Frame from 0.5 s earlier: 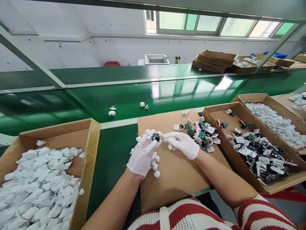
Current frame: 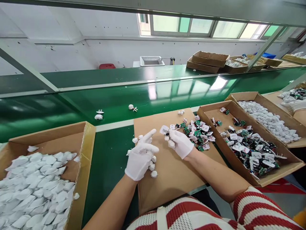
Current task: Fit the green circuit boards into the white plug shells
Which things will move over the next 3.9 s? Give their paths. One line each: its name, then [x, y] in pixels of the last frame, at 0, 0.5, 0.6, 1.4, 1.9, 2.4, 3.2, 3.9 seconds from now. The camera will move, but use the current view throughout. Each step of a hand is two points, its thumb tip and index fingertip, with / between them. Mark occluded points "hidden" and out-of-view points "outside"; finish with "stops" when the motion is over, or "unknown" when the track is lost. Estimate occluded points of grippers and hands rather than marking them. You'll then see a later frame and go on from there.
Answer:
green circuit board with white plug base: [153, 139] [155, 140] [155, 141] [147, 139] [149, 136] [151, 135] [161, 145] [156, 143]
right hand: [167, 131]/[164, 138] [160, 146]/[155, 139] [160, 144]/[157, 129] [166, 137]/[161, 129] [165, 137]/[163, 133] [165, 144]/[162, 134] [165, 144]/[164, 137] unknown

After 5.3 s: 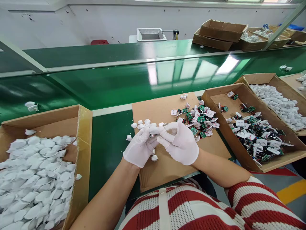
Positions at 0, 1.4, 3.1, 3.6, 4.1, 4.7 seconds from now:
green circuit board with white plug base: [155, 134] hidden hidden hidden [160, 133] [160, 138]
white plug shell: [154, 130] [162, 134] [157, 134] [157, 131] [164, 136] [165, 140]
left hand: [152, 125]/[154, 125] [163, 133]/[164, 138] [165, 133]/[162, 139] [155, 129]/[158, 132] [161, 134]/[160, 128] [160, 138]/[166, 136]

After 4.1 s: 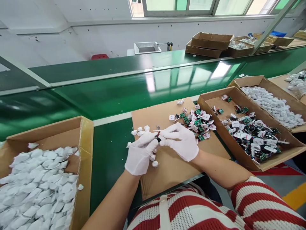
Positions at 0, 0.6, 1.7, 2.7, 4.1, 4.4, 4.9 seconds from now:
white plug shell: [163, 141] [163, 144] [157, 139] [158, 141] [154, 140] [159, 141] [156, 142]
left hand: [159, 139]/[158, 133] [159, 142]/[164, 140] [154, 138]/[159, 133] [159, 139]/[159, 145] [153, 136]/[159, 140] [157, 138]/[163, 142] [153, 139]/[161, 144]
right hand: [159, 142]/[157, 136] [157, 153]/[153, 139] [160, 145]/[163, 126] unknown

